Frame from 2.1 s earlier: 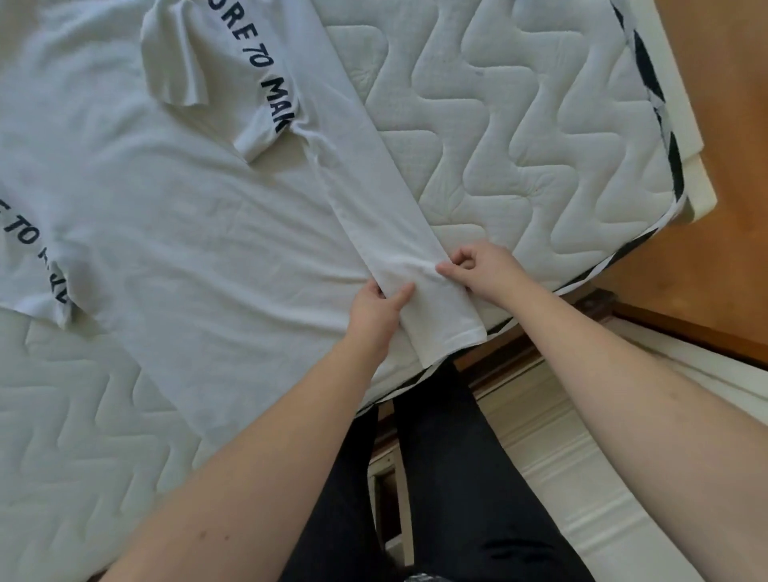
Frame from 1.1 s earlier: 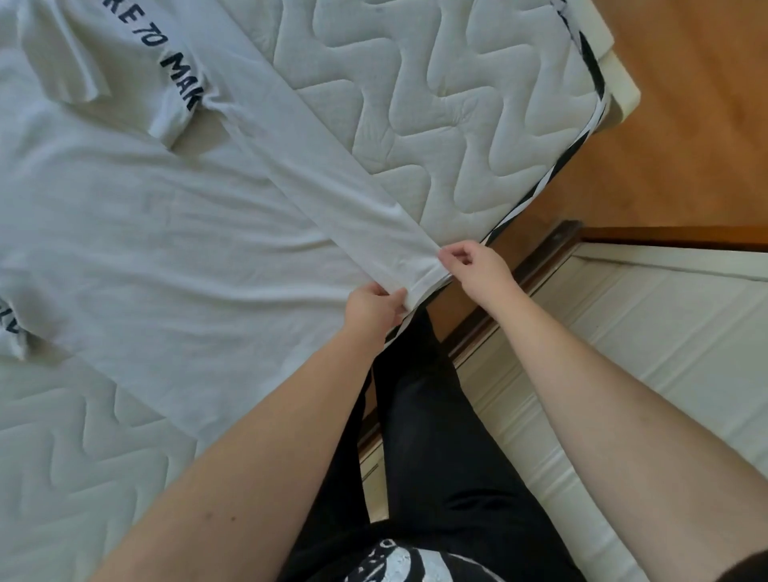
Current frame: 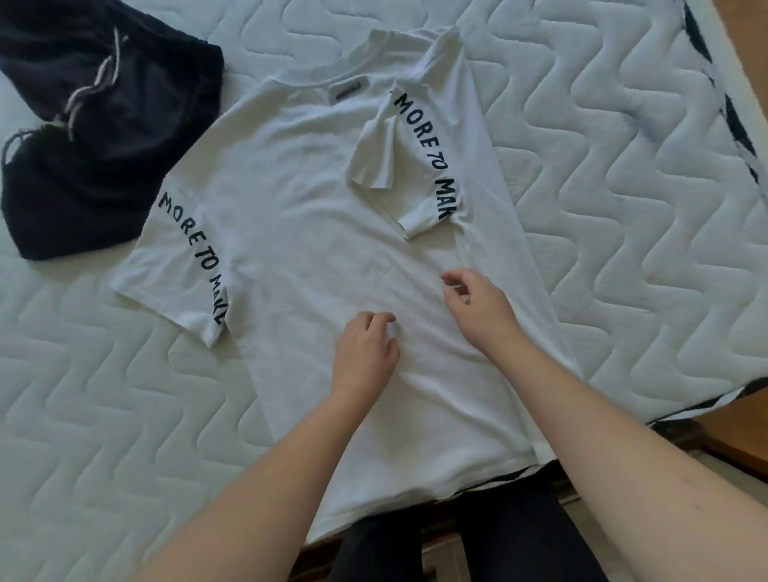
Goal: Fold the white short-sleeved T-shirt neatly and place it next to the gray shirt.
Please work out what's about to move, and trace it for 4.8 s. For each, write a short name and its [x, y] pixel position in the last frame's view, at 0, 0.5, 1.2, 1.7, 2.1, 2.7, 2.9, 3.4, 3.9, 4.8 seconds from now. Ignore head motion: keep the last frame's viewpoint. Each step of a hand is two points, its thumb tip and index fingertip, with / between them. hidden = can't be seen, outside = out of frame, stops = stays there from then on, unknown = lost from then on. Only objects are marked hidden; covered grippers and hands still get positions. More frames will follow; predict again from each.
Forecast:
white short-sleeved T-shirt: [354, 276] [354, 276] [354, 276] [329, 259] [310, 248] [371, 265] [372, 255] [387, 240] stops
left hand: [389, 340]/[389, 319] [263, 270]/[253, 247] [261, 223]/[205, 186] [180, 224]/[148, 223] [193, 191]/[194, 188] [219, 183]/[225, 151] [231, 166]/[254, 128] [255, 119]/[242, 127] [262, 125]/[244, 115] [290, 353]/[298, 350]
right hand: [446, 288]/[441, 278] [298, 225]/[296, 204] [237, 156]/[236, 132] [251, 158]/[236, 136] [239, 152]/[232, 137] [286, 196]/[300, 194] [299, 214]/[297, 205] [338, 175]/[328, 174] [370, 148]/[365, 130] [322, 323]/[332, 328]

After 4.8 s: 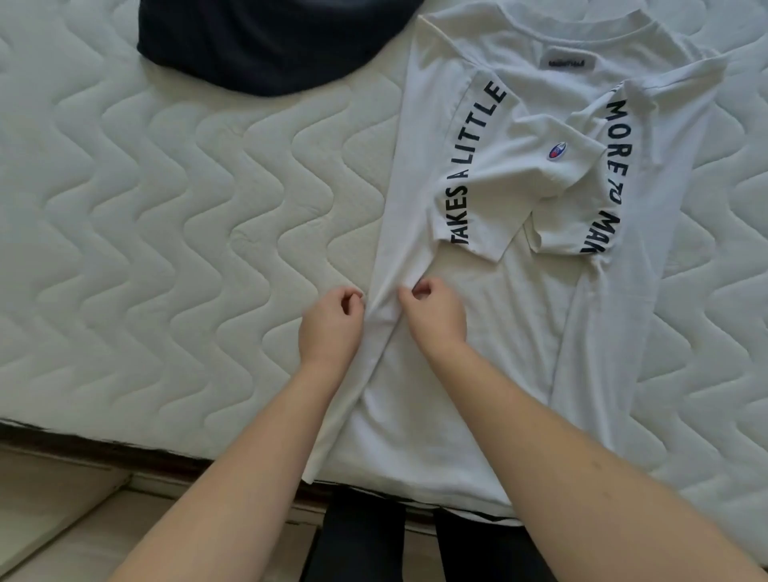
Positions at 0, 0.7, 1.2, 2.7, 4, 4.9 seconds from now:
white short-sleeved T-shirt: [510, 246] [517, 253] [515, 252] [516, 260] [532, 247] [529, 245]
left hand: [354, 297]/[361, 297] [365, 387]/[350, 373] [375, 427]/[364, 418] [396, 280]/[382, 269] [488, 214]/[479, 211] [425, 34]/[426, 28]
right hand: [402, 286]/[408, 296] [399, 387]/[407, 372] [392, 453]/[403, 430] [449, 289]/[452, 295] [590, 92]/[606, 98] [552, 154]/[548, 158]

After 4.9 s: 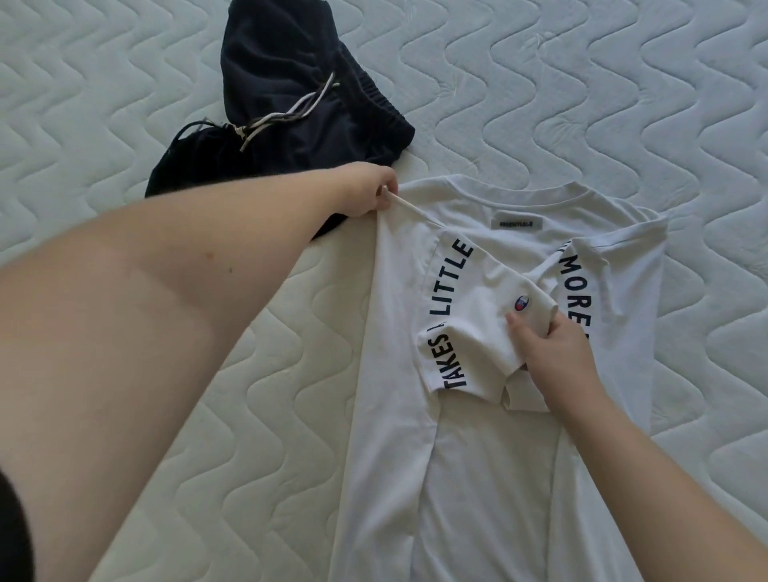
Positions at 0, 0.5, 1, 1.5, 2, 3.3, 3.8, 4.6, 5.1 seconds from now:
white short-sleeved T-shirt: [498, 402] [498, 398] [498, 408] [498, 409] [500, 418] [500, 416] [498, 429] [502, 425] [513, 423]
left hand: [387, 203]/[389, 196] [400, 193]/[391, 189] [402, 195]/[379, 193] [407, 305]/[405, 314] [389, 344]/[384, 343] outside outside [576, 453]/[544, 429] [574, 475]/[557, 467]
right hand: [508, 314]/[505, 315] [512, 352]/[498, 307] [450, 396]/[436, 341] [461, 373]/[481, 362] [497, 393]/[488, 371] outside outside [622, 494]/[641, 461] [612, 504]/[633, 521]

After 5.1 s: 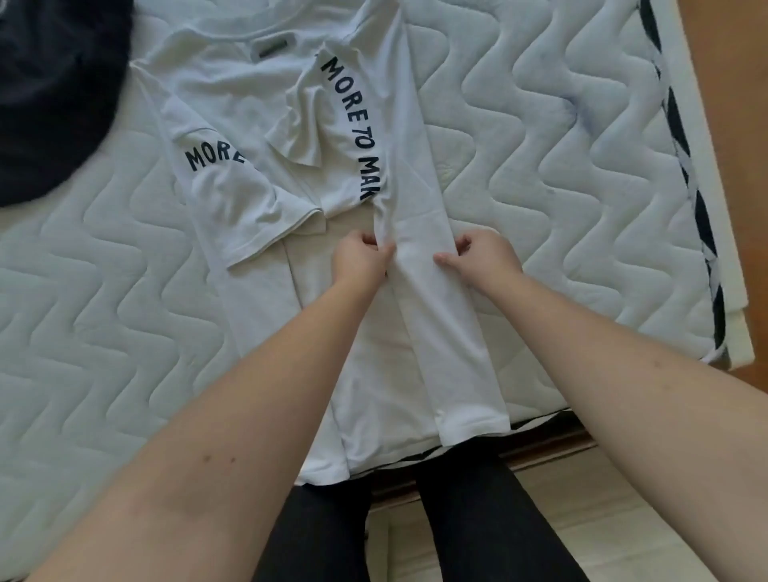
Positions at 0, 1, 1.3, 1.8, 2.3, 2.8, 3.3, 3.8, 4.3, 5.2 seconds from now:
white short-sleeved T-shirt: [336, 228] [331, 227] [330, 229] [335, 232] [325, 224] [322, 228] [316, 221] [322, 225] stops
left hand: [399, 246]/[384, 246] [435, 374]/[430, 372] [440, 420]/[433, 409] [433, 412]/[420, 431] [312, 193]/[315, 198] [293, 132]/[285, 121] [293, 173]/[278, 145] [282, 121]/[285, 123] [287, 161]/[276, 138] [303, 136]/[310, 108]
right hand: [436, 255]/[453, 259] [473, 368]/[487, 377] [475, 391]/[492, 403] [486, 391]/[510, 391] [388, 214]/[387, 186] [342, 207]/[340, 205] [347, 180]/[340, 184] [348, 75]/[361, 28] [346, 82]/[352, 39] [376, 108]/[368, 89]

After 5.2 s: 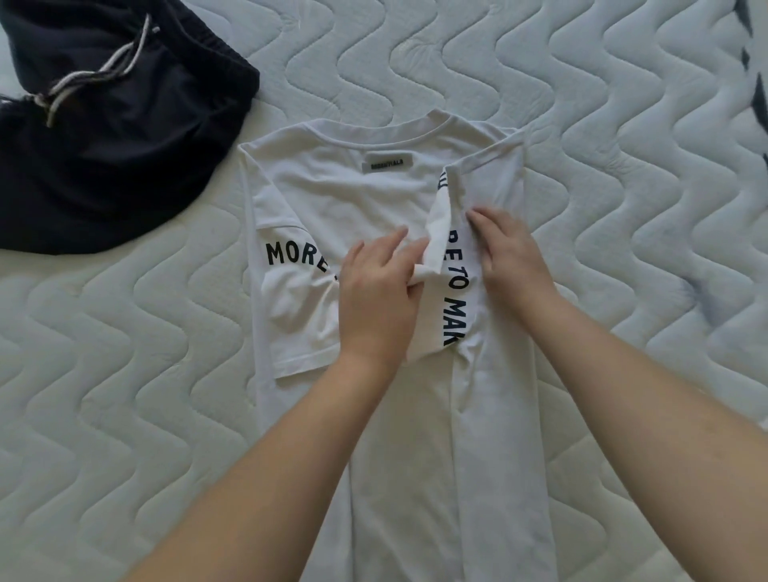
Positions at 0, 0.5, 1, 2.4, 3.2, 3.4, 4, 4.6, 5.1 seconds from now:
white short-sleeved T-shirt: [396, 360] [396, 363] [394, 362] [394, 352] [397, 366] [397, 366] [397, 366] [397, 366] [398, 384]
left hand: [410, 272]/[423, 243] [461, 331]/[456, 335] [443, 315]/[433, 266] [437, 322]/[432, 269] [438, 315]/[431, 266] [446, 308]/[436, 261] [395, 555]/[402, 492] outside outside
right hand: [481, 242]/[472, 218] [488, 227]/[494, 188] [437, 230]/[436, 189] [439, 121]/[456, 116] [458, 252]/[472, 210] [468, 335]/[481, 298] [425, 561]/[440, 490] outside outside

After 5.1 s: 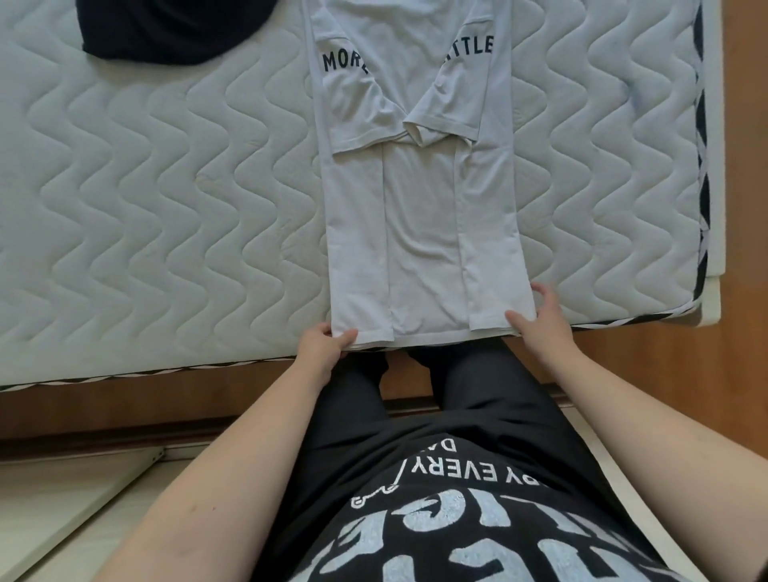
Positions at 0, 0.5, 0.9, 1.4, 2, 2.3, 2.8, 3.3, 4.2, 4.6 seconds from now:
white short-sleeved T-shirt: [420, 146] [421, 148] [426, 152] [431, 165] [419, 254] [422, 225] [422, 175] [417, 190] [415, 198] [416, 187]
left hand: [356, 331]/[346, 330] [363, 340]/[354, 317] [341, 323]/[350, 322] [334, 305]/[395, 295] [318, 343]/[352, 328] [310, 263]/[356, 261] [317, 115]/[353, 120] [333, 58]/[363, 61] [354, 81]/[340, 69] [335, 80]/[329, 70]
right hand: [508, 311]/[527, 287] [532, 332]/[517, 308] [533, 298]/[524, 289] [554, 283]/[531, 268] [560, 346]/[536, 321] [550, 265]/[535, 259] [523, 104]/[508, 108] [487, 60]/[485, 60] [472, 88]/[488, 73] [485, 75]/[493, 72]

